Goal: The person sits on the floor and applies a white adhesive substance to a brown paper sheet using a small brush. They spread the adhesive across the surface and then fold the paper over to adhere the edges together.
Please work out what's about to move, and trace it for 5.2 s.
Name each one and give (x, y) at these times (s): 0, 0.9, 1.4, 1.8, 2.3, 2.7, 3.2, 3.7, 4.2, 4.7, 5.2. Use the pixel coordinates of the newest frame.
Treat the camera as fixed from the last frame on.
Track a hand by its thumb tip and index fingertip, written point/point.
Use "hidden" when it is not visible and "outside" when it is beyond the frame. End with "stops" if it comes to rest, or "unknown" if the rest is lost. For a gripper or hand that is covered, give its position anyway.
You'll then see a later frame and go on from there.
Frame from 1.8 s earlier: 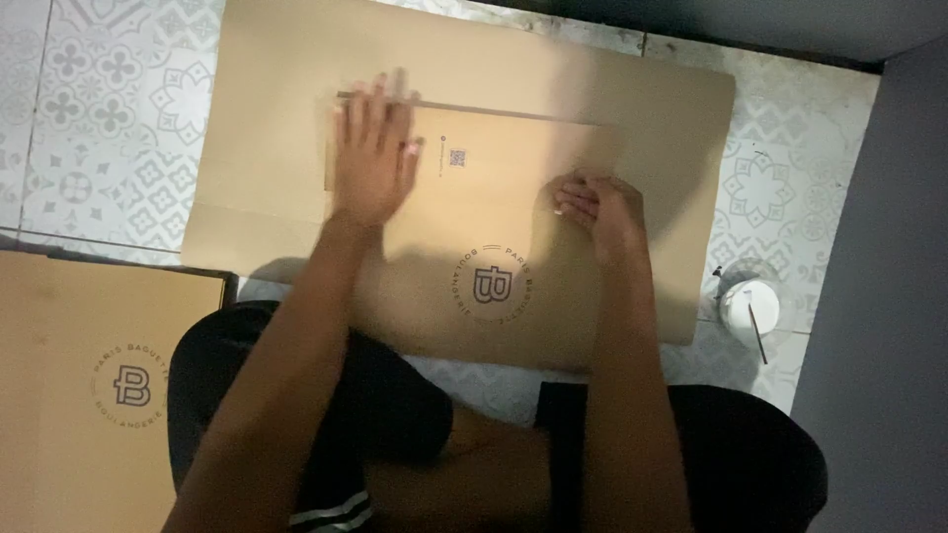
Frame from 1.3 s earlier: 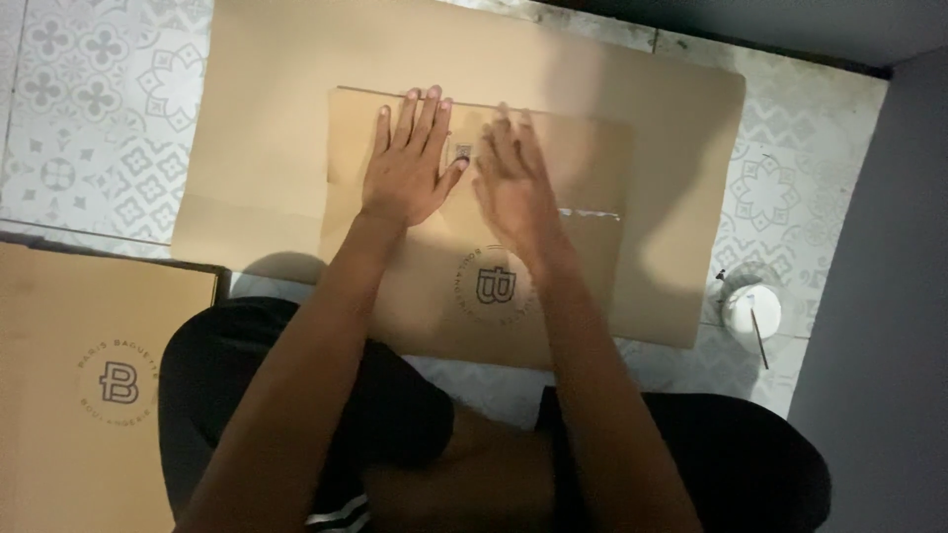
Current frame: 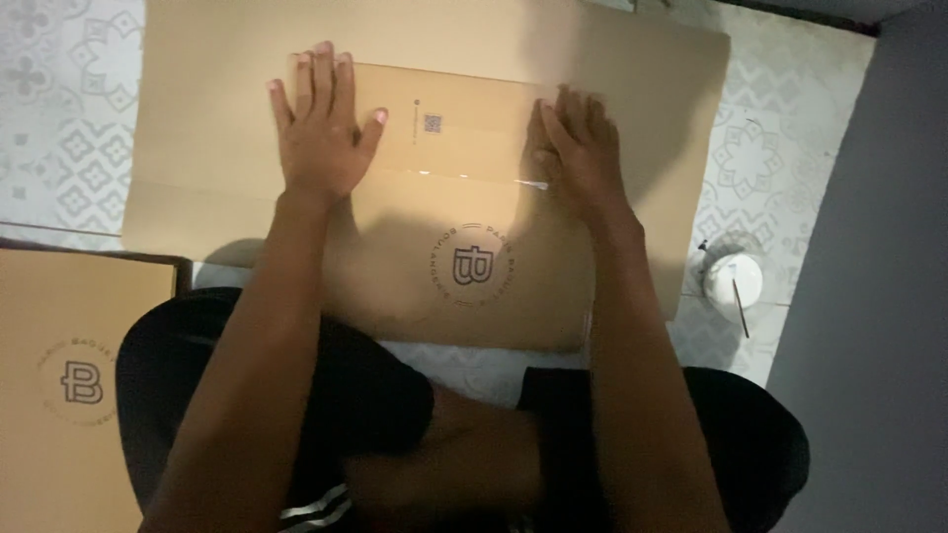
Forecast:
folded brown paper bag with logo: (452, 207) (464, 206) (476, 205) (483, 205) (548, 173) (548, 157) (549, 175) (547, 173) (547, 172) (550, 167) (555, 169)
left hand: (381, 114)/(342, 53) (393, 112)/(349, 54) (332, 119)/(299, 103) (335, 116)/(320, 108) (370, 177)/(353, 160) (377, 190)/(369, 193) (463, 199)/(462, 150) (462, 207)/(453, 160) (465, 207)/(462, 155) (463, 201)/(463, 148) (467, 200)/(466, 151)
right hand: (536, 150)/(543, 104) (598, 163)/(621, 148) (533, 232)/(576, 212) (543, 239)/(588, 212) (585, 176)/(618, 147) (525, 178)/(531, 187) (508, 189)/(509, 199) (463, 124)/(458, 111) (470, 92)/(465, 77) (522, 12)/(501, 4) outside

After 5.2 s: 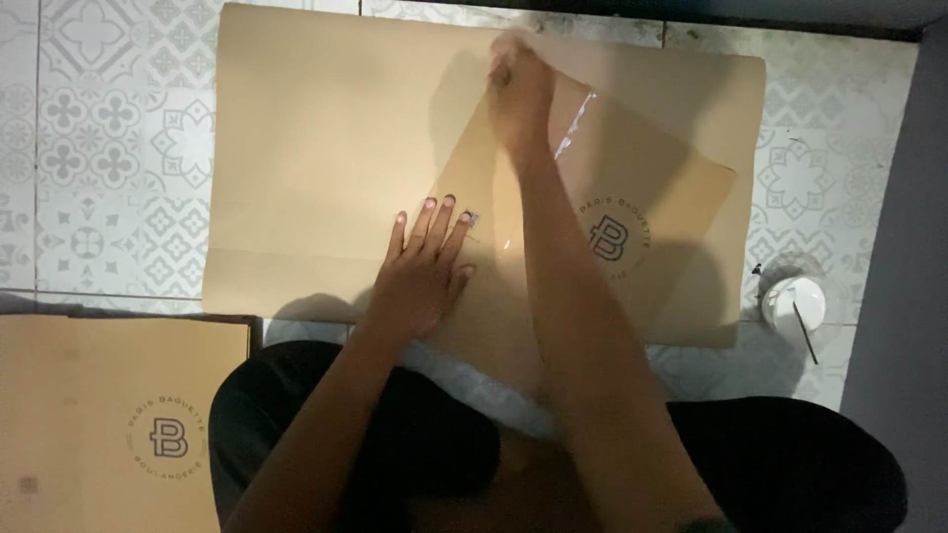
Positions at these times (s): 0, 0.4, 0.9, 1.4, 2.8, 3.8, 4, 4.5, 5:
folded brown paper bag with logo: (560, 225) (560, 220) (560, 217) (564, 218) (572, 206) (561, 186) (554, 178) (542, 173) (544, 190)
left hand: (472, 265)/(467, 217) (468, 275)/(444, 213) (407, 319)/(391, 268) (472, 282)/(444, 227) (476, 272)/(452, 218) (470, 262)/(468, 207) (474, 261)/(474, 215) (465, 239)/(459, 215) (490, 198)/(494, 158)
right hand: (504, 55)/(487, 54) (463, 189)/(455, 180) (469, 196)/(454, 175) (446, 218)/(439, 213) (514, 88)/(509, 49) (559, 249)/(574, 199) (558, 237)/(564, 189) (532, 267)/(541, 209) (515, 276)/(518, 252)

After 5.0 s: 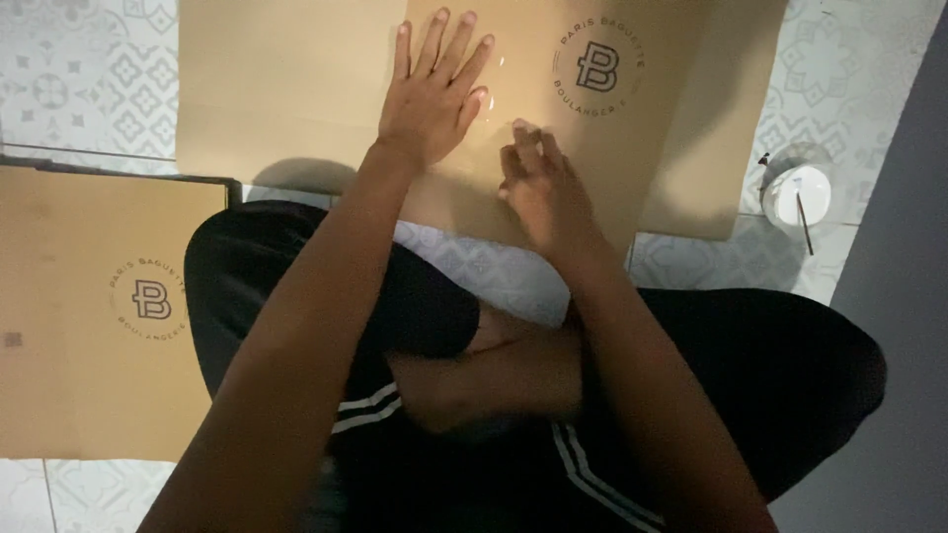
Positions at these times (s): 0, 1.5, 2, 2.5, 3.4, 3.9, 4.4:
folded brown paper bag with logo: (545, 81) (524, 64) (531, 32) (520, 71) (520, 104) (515, 106) (514, 94)
left hand: (484, 89)/(489, 39) (407, 159)/(404, 93) (449, 113)/(434, 49) (452, 38)/outside outside outside (464, 9)/outside
right hand: (508, 185)/(512, 155) (454, 186)/(435, 161) (447, 205)/(436, 171) (452, 227)/(425, 197) (454, 222)/(437, 184) (458, 219)/(432, 175) (441, 190)/(431, 171)

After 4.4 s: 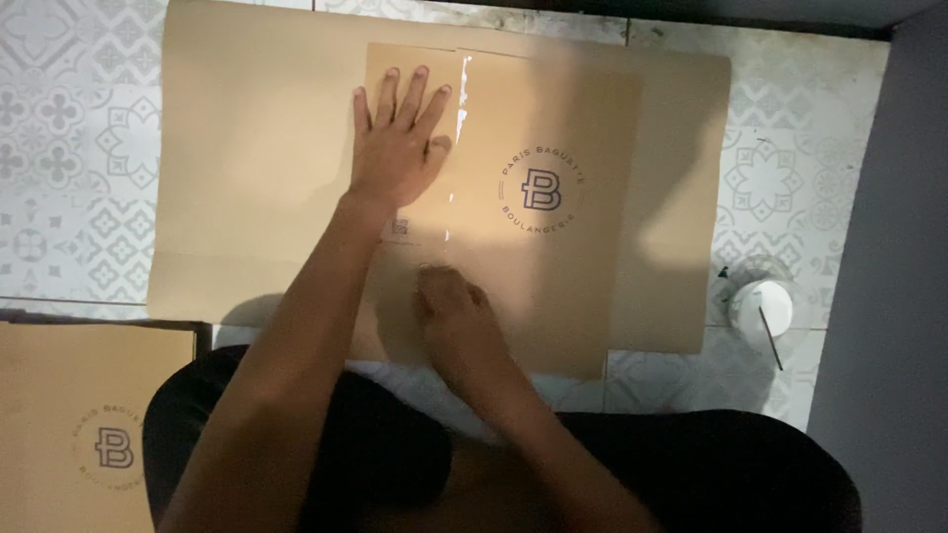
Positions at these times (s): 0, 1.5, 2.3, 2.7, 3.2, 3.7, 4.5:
folded brown paper bag with logo: (492, 207) (500, 208) (495, 228) (496, 217) (490, 229) (486, 220) (488, 220)
left hand: (443, 135)/(445, 85) (443, 161)/(451, 115) (448, 105)/(454, 59) (412, 260)/(416, 209) (410, 204)/(420, 156) (413, 205)/(423, 165) (416, 201)/(427, 161)
right hand: (425, 303)/(416, 283) (440, 300)/(433, 285) (427, 322)/(426, 327) (468, 254)/(465, 233) (502, 119)/(476, 71) (511, 125)/(469, 87) (500, 107)/(473, 46)

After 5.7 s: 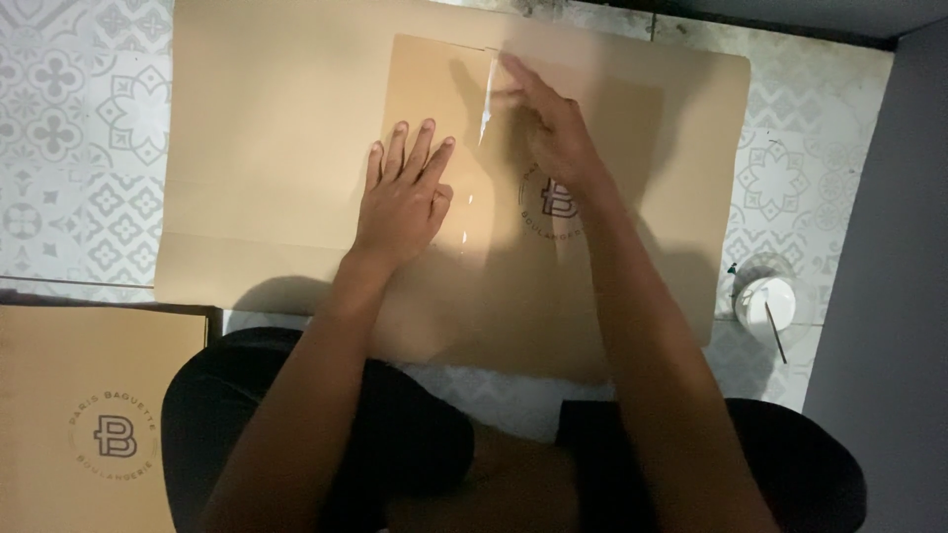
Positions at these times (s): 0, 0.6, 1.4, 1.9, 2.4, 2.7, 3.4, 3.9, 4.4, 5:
right hand: (548, 133)/(507, 61) (521, 167)/(477, 83) (499, 137)/(522, 74) (504, 139)/(514, 79) (531, 102)/(530, 50) (530, 120)/(504, 89) (499, 252)/(479, 205) (499, 257)/(467, 223) stops

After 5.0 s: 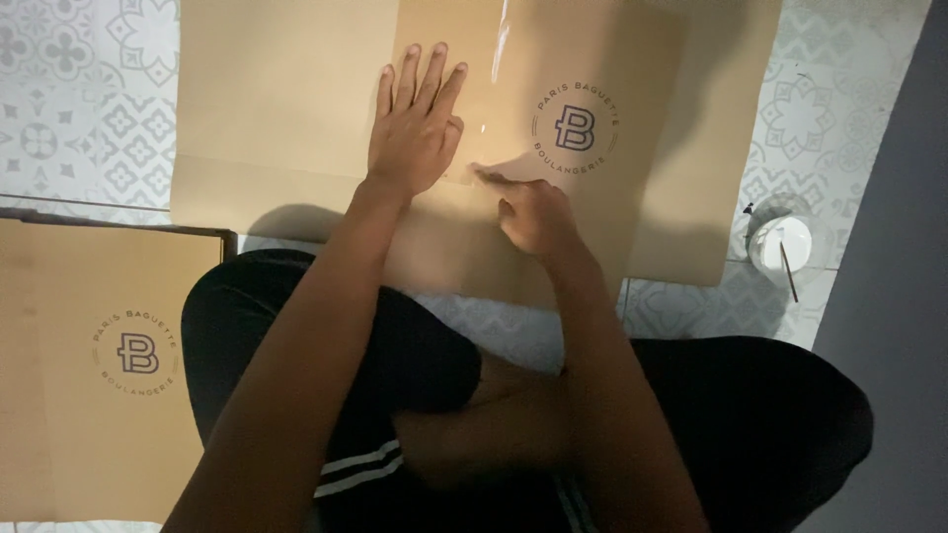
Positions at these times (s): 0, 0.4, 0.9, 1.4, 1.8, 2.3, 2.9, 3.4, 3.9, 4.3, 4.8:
folded brown paper bag with logo: (524, 144) (525, 140) (520, 136) (520, 134) (520, 135) (521, 136) (522, 131) (524, 127) (527, 124) stops
left hand: (447, 113)/(462, 67) (459, 118)/(460, 71) (469, 168)/(455, 97) (467, 173)/(455, 101) (470, 172)/(456, 100) (472, 174)/(458, 101) (474, 170)/(457, 96) (479, 159)/(460, 89) (473, 155)/(466, 84) stops
right hand: (512, 205)/(474, 164) (522, 197)/(490, 146) (511, 188)/(483, 178) (504, 164)/(478, 134) (509, 152)/(482, 115) (508, 159)/(482, 117) (511, 158)/(485, 115) (526, 160)/(514, 126) (513, 206)/(483, 149) (512, 185)/(503, 116) (471, 164)/(493, 81)

